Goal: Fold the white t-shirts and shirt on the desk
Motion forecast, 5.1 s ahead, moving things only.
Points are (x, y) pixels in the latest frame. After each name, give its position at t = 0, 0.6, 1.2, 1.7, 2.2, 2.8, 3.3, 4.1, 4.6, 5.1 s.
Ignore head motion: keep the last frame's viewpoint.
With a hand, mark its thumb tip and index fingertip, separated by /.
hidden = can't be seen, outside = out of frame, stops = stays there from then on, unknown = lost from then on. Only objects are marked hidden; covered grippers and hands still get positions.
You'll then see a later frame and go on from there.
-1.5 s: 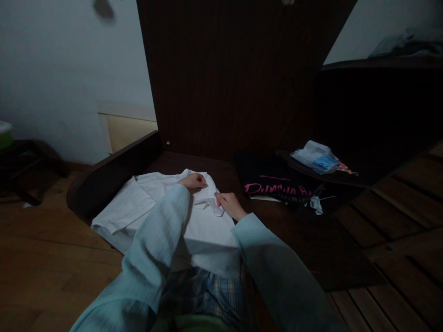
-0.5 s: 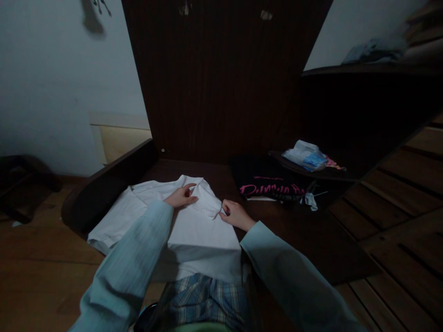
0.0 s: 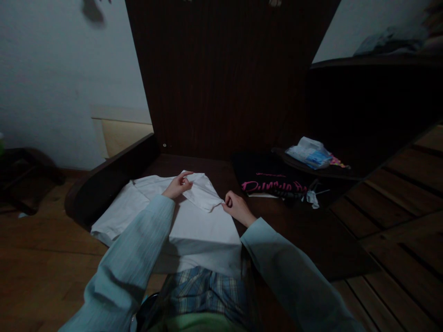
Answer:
white t-shirt: (184, 219) (186, 220) (186, 220) (186, 220) (174, 221) (189, 217) (198, 210) (192, 211) (188, 214) (186, 214)
left hand: (194, 184)/(194, 174) (192, 189)/(197, 183) (194, 189)/(200, 186) (192, 191)/(200, 187) (140, 201)/(141, 198) (162, 190)/(156, 181) (174, 180)/(168, 171) (168, 178)/(168, 172) unknown
right hand: (224, 205)/(227, 204) (211, 214)/(209, 212) (216, 207)/(209, 201) (214, 206)/(210, 192) (189, 200)/(192, 183) (207, 191)/(210, 182) (215, 185)/(217, 178) (198, 188)/(200, 181) (198, 188)/(200, 181) (184, 193)/(177, 190)

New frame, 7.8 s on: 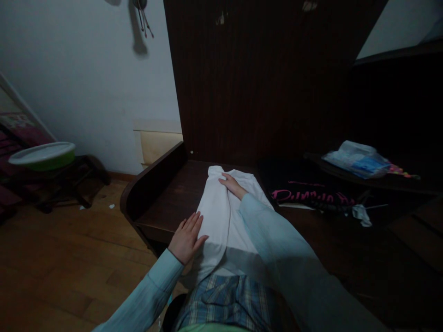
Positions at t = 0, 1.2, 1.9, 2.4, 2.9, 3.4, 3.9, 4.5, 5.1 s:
left hand: (207, 235)/(205, 217) (203, 177)/(200, 180) (211, 190)/(211, 188) (210, 192)/(209, 185) (231, 192)/(228, 183) (230, 195)/(237, 193) (228, 195)/(236, 195) (229, 185)/(229, 180) (226, 183)/(229, 184)
right hand: (219, 179)/(220, 173) (213, 206)/(212, 196) (213, 205)/(212, 196) (209, 197)/(210, 189) (243, 187)/(246, 182) (247, 192)/(251, 188) (242, 194)/(239, 191) (233, 199)/(232, 197) (254, 219)/(255, 217)

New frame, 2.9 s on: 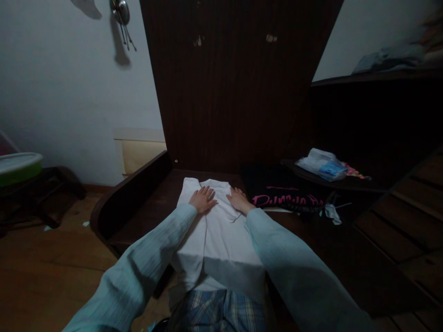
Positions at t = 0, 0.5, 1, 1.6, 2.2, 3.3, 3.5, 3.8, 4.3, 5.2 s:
white t-shirt: (213, 231) (217, 232) (215, 232) (214, 232) (213, 233) (217, 237) (214, 238) (212, 238) (212, 236) (209, 242)
left hand: (215, 201)/(212, 192) (215, 204)/(221, 202) (213, 204)/(220, 204) (212, 194)/(213, 189) (209, 192)/(213, 193) (206, 182)/(209, 182) (206, 182)/(206, 182) (206, 188)/(205, 181) (203, 192)/(205, 178) (212, 204)/(217, 198)
right hand: (227, 196)/(230, 190) (231, 200)/(234, 196) (225, 202)/(223, 200) (217, 208)/(216, 207) (237, 228)/(238, 225) (264, 263)/(265, 259) (263, 283)/(251, 270) (255, 296)/(234, 280) (243, 304)/(228, 289) (229, 205)/(227, 203)

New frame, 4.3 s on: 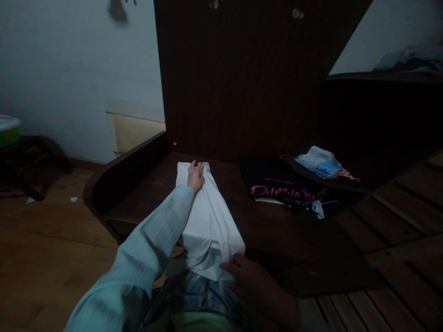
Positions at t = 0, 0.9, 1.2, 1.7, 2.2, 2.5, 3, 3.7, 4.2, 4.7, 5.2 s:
white t-shirt: (207, 219) (204, 225) (202, 223) (203, 223) (204, 218) (202, 217) (202, 208) (205, 202) (205, 199) (207, 200) (210, 192)
left hand: (200, 177)/(204, 164) (209, 190)/(215, 185) (209, 190)/(215, 185) (207, 189)/(211, 185) (204, 176)/(208, 173) (188, 179)/(186, 179) (185, 196)/(183, 189) (191, 188)/(191, 187) (198, 187)/(195, 176) (195, 186)/(195, 186) (198, 186)/(200, 180)
right hand: (232, 279)/(219, 266) (227, 192)/(224, 190) (221, 180)/(220, 180) (219, 177)/(218, 174) (201, 208)/(202, 196) (200, 208)/(202, 194) (205, 193)/(209, 181) (221, 186)/(219, 187) (213, 185)/(218, 177) (220, 190)/(219, 186) (218, 191)/(219, 182)

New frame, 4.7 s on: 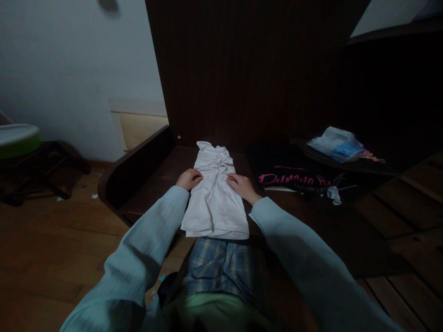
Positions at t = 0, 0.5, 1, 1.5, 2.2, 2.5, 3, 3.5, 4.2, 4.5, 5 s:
white t-shirt: (215, 191) (217, 183) (217, 184) (217, 182) (218, 183) (221, 185) stops
left hand: (202, 178)/(202, 178) (205, 177)/(207, 172) (200, 175)/(204, 174) (225, 215)/(229, 203) (245, 197)/(247, 196) (227, 220)/(226, 201) (217, 227)/(218, 218) (212, 218)/(212, 221) (211, 222)/(212, 225) (208, 218)/(207, 221) (216, 223)/(216, 228)
right hand: (228, 181)/(226, 177) (226, 182)/(226, 172) (232, 184)/(227, 180) (247, 211)/(245, 211) (242, 203)/(240, 193) (266, 204)/(264, 204) (270, 213)/(265, 207) (275, 216)/(273, 216) (274, 220)/(268, 222) (272, 219)/(266, 218) (275, 214)/(274, 218)

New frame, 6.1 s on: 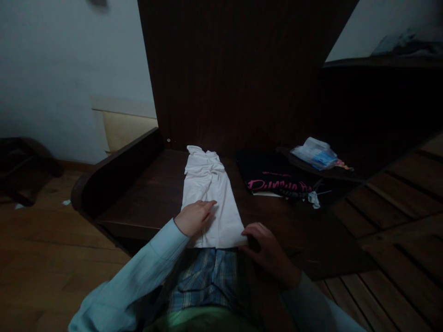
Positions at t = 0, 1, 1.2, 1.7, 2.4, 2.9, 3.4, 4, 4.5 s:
left hand: (212, 213)/(217, 204) (209, 194)/(215, 192) (208, 192)/(213, 190) (191, 245)/(183, 229) (191, 227)/(195, 226) (194, 238)/(191, 225) (166, 246)/(177, 236) (187, 253)/(204, 231) (190, 254)/(207, 230)
right hand: (240, 246)/(241, 238) (246, 241)/(243, 244) (233, 222)/(230, 224) (214, 225)/(217, 226) (196, 238)/(191, 219) (200, 223)/(197, 226) (210, 245)/(206, 250) (210, 179)/(206, 177) (204, 171)/(202, 168)

